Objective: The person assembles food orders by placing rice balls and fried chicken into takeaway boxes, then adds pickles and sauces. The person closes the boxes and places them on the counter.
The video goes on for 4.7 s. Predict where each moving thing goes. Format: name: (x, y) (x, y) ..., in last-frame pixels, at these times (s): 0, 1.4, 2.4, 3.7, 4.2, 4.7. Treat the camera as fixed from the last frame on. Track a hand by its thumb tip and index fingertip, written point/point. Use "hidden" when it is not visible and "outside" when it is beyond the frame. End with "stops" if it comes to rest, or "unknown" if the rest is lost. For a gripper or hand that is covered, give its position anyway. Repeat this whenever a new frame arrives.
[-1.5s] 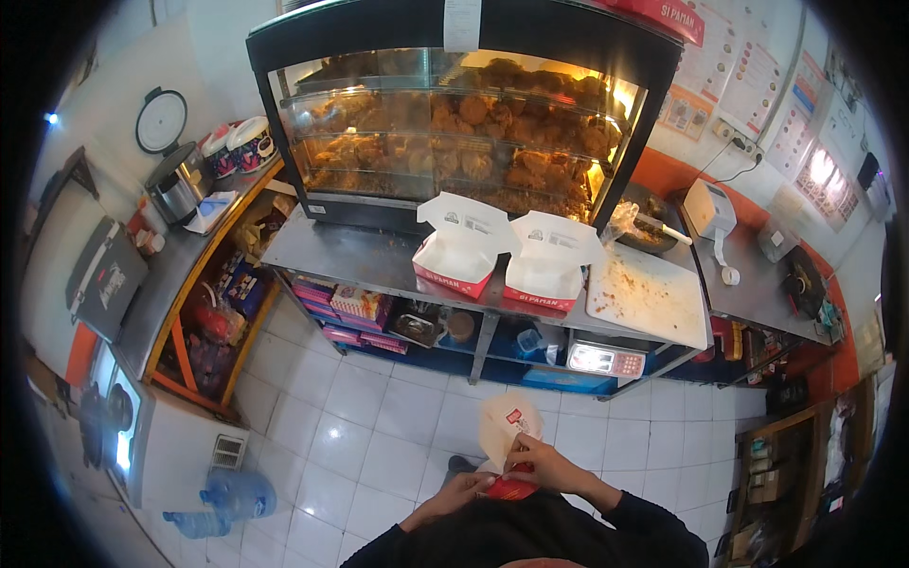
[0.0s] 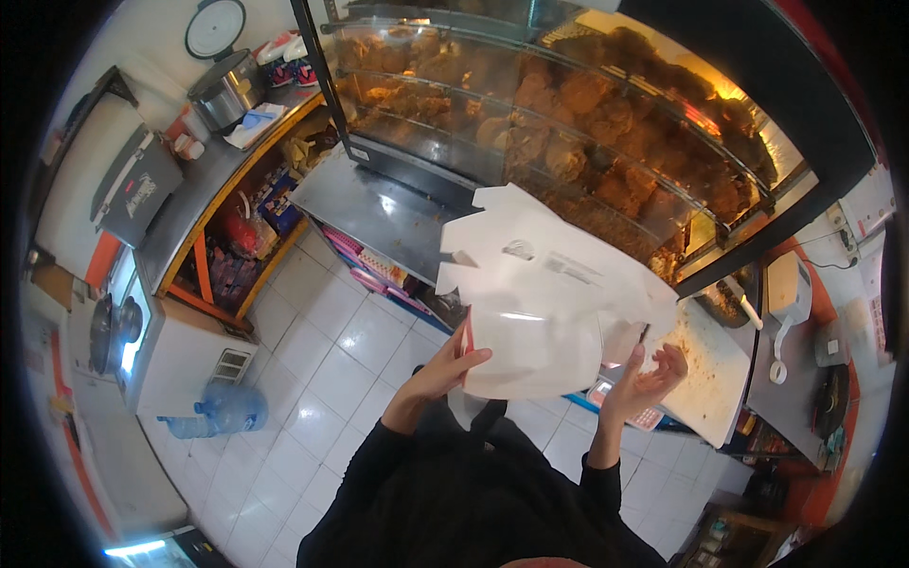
red and white takeaway box: (523, 324) (396, 215) (418, 202) stops
left hand: (492, 356)/(487, 321) (358, 211)/(367, 199) unknown
right hand: (647, 347)/(662, 348) (462, 297)/(459, 273) unknown

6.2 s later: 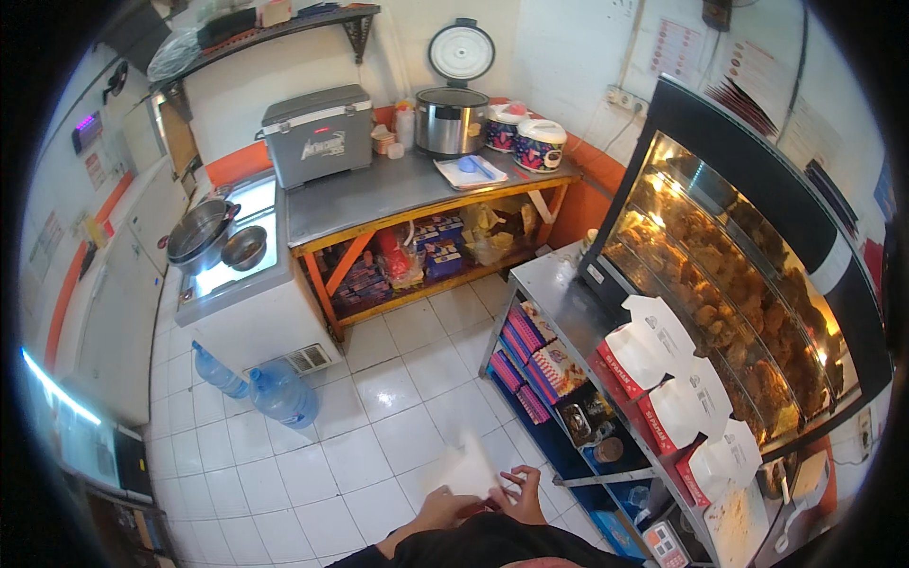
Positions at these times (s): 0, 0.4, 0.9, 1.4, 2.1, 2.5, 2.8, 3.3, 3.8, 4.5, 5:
red and white takeaway box: (462, 476) (536, 451) (520, 442) (509, 468) (545, 291) (592, 288) (550, 234) hidden hidden hidden hidden
gray cooler lid: (314, 105) (314, 105) (314, 105) (314, 105) (314, 105) (314, 105) (314, 105) (315, 97) (313, 68) (310, 80) hidden
white wrapped rice ball: hidden hidden hidden hidden hidden hidden hidden hidden (290, 109) (285, 140) (292, 122)
left hand: (477, 513)/(481, 505) (466, 457)/(469, 446) (489, 483)/(473, 460) (474, 490)/(468, 464) (494, 306)/(492, 302) (404, 245)/(402, 241) (302, 158)/(303, 161) (285, 125)/(283, 110) (281, 63)/(280, 61) (281, 63)/(283, 53) unknown
right hand: (491, 490)/(509, 471) (553, 491)/(548, 474) (507, 463)/(509, 438) (472, 463)/(468, 462) (528, 351)/(522, 327) (573, 339)/(582, 317) (501, 243)/(509, 227) (442, 183)/(446, 179) (351, 104)/(348, 103) (280, 146)/(287, 137) (288, 129)/(290, 126)

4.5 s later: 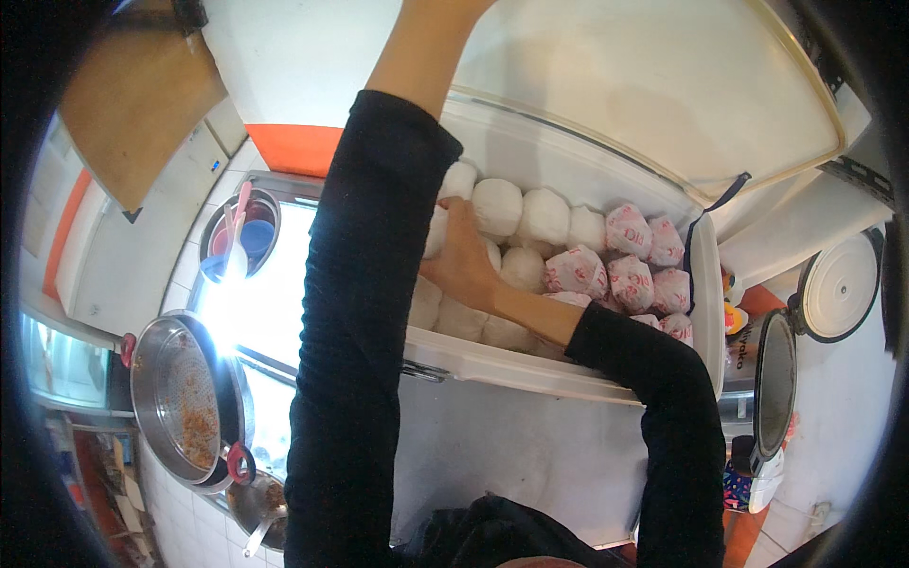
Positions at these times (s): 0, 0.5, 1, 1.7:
gray cooler lid: (639, 78) hidden hidden (658, 72)
white wrapped rice ball: (433, 231) (483, 193) (518, 477) (467, 468)
right hand: (406, 251)/(448, 202) (452, 225)/(473, 177) (525, 509)/(518, 463) (537, 284)/(543, 240)

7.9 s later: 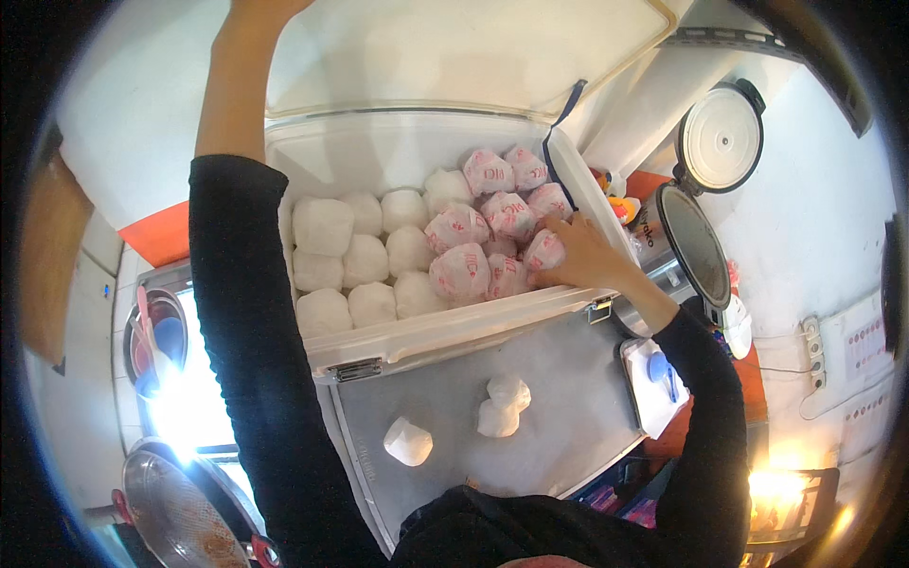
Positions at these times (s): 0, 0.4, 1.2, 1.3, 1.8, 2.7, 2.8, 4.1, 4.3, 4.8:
gray cooler lid: (462, 50) (457, 43) (430, 135) (480, 148) (486, 244) stops
white wrapped rice ball: (408, 442) (408, 442) (408, 442) (408, 442) (408, 434) (455, 451) (456, 431) (461, 438) (478, 455) (626, 541)
white wrapped rice ball: (508, 392) (508, 392) (508, 392) (508, 392) (508, 392) (508, 392) (508, 392) (511, 435) (545, 460) (660, 567)
white wrapped rice ball: (497, 417) (497, 417) (497, 417) (497, 417) (497, 417) (497, 417) (497, 417) (522, 443) (541, 467) outside
rice ball in pink-printed wrapper: (545, 251) (551, 256) (601, 353) (564, 381) (501, 376) (519, 431) (507, 438) (547, 447) (565, 479) outside
left hand: outside outside (204, 45)/(187, 23) (242, 143)/(215, 114) (422, 442)/(399, 416) (458, 440)/(455, 429) (458, 420)/(454, 407) (461, 431)/(464, 420) (475, 453)/(478, 439) (636, 537)/(632, 534)
right hand: (536, 283)/(549, 223) (543, 283)/(548, 225) (568, 361)/(612, 323) (547, 395)/(573, 355) (504, 373)/(501, 365) (518, 428)/(511, 413) (506, 437)/(502, 417) (558, 442)/(537, 434) (571, 477)/(557, 463) outside

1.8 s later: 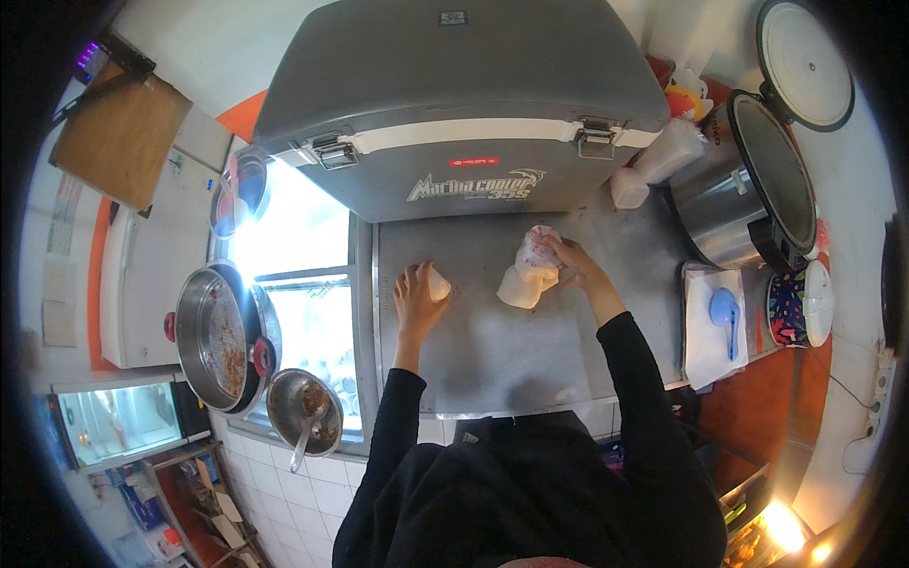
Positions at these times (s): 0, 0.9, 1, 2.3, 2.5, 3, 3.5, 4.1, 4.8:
white wrapped rice ball: (435, 284) (476, 314) (480, 291) (485, 302) (493, 321) (613, 498) outside outside outside
white wrapped rice ball: (538, 273) (538, 273) (538, 273) (522, 301) (547, 339) (625, 548) outside outside outside
white wrapped rice ball: (518, 288) (518, 288) (518, 288) (537, 320) (542, 350) (602, 540) outside outside outside
rice ball in pink-printed wrapper: (540, 248) (545, 313) (531, 316) (563, 334) (567, 376) outside outside outside outside
left hand: (447, 296)/(429, 262) (478, 299)/(484, 293) (480, 276)/(485, 268) (483, 291)/(495, 287) (483, 311)/(500, 306) (622, 496)/(624, 495) outside outside outside
right hand: (538, 241)/(547, 241) (542, 306)/(544, 293) (526, 311)/(534, 295) (575, 333)/(558, 318) (572, 375)/(565, 354) outside/(613, 552) outside outside outside

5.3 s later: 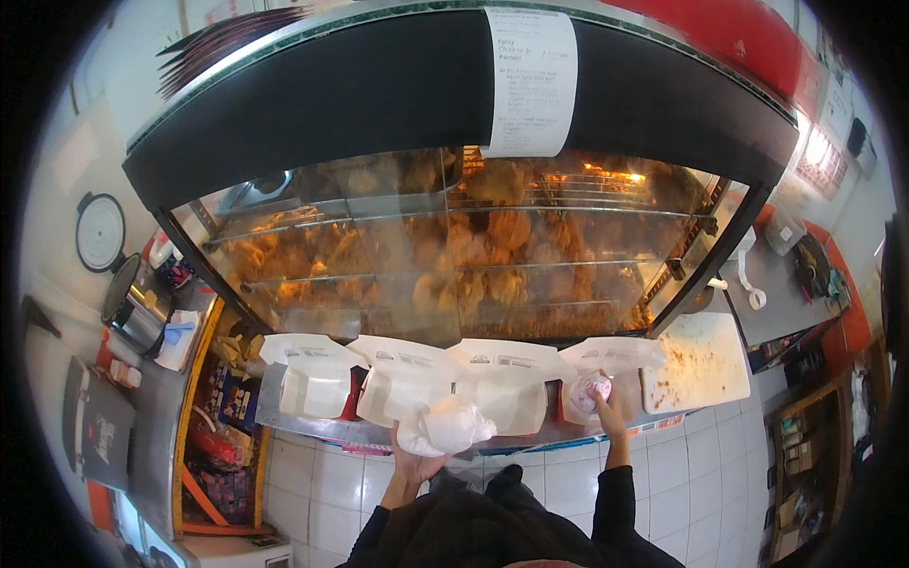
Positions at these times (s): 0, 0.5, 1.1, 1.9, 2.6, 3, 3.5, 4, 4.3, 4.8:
white wrapped rice ball: (418, 433) (422, 420) (445, 430) (381, 416) (394, 396) stops
white wrapped rice ball: (456, 423) (464, 411) (482, 417) (487, 403) stops
rice ball in pink-printed wrapper: (592, 390) (583, 412) (494, 440) (510, 400) (518, 404) (335, 390) (314, 386) stops
sliding glass display door: (568, 248) (568, 248) (568, 248) (568, 248) (568, 248) (568, 248) (568, 248) (568, 248) (492, 238) (434, 245)
crumpled clear plastic bag: hidden hidden hidden hidden hidden hidden hidden (660, 280) (660, 280) (696, 311)
left hand: (392, 418)/(434, 400) (398, 407)/(439, 392) (443, 430)/(459, 407) (384, 413)/(387, 399) (341, 385)/(317, 369) (295, 395)/(290, 384) (293, 391)/(281, 381) (555, 298)/(550, 273) (628, 286)/(634, 254) (587, 289)/(582, 271)
right hand: (590, 391)/(599, 372) (588, 411)/(584, 393) (485, 444)/(494, 422) (511, 394)/(510, 387) (512, 402)/(531, 388) (325, 388)/(337, 371) (338, 419)/(336, 403) (657, 370)/(647, 367) (647, 320)/(653, 309) (709, 310)/(710, 305)

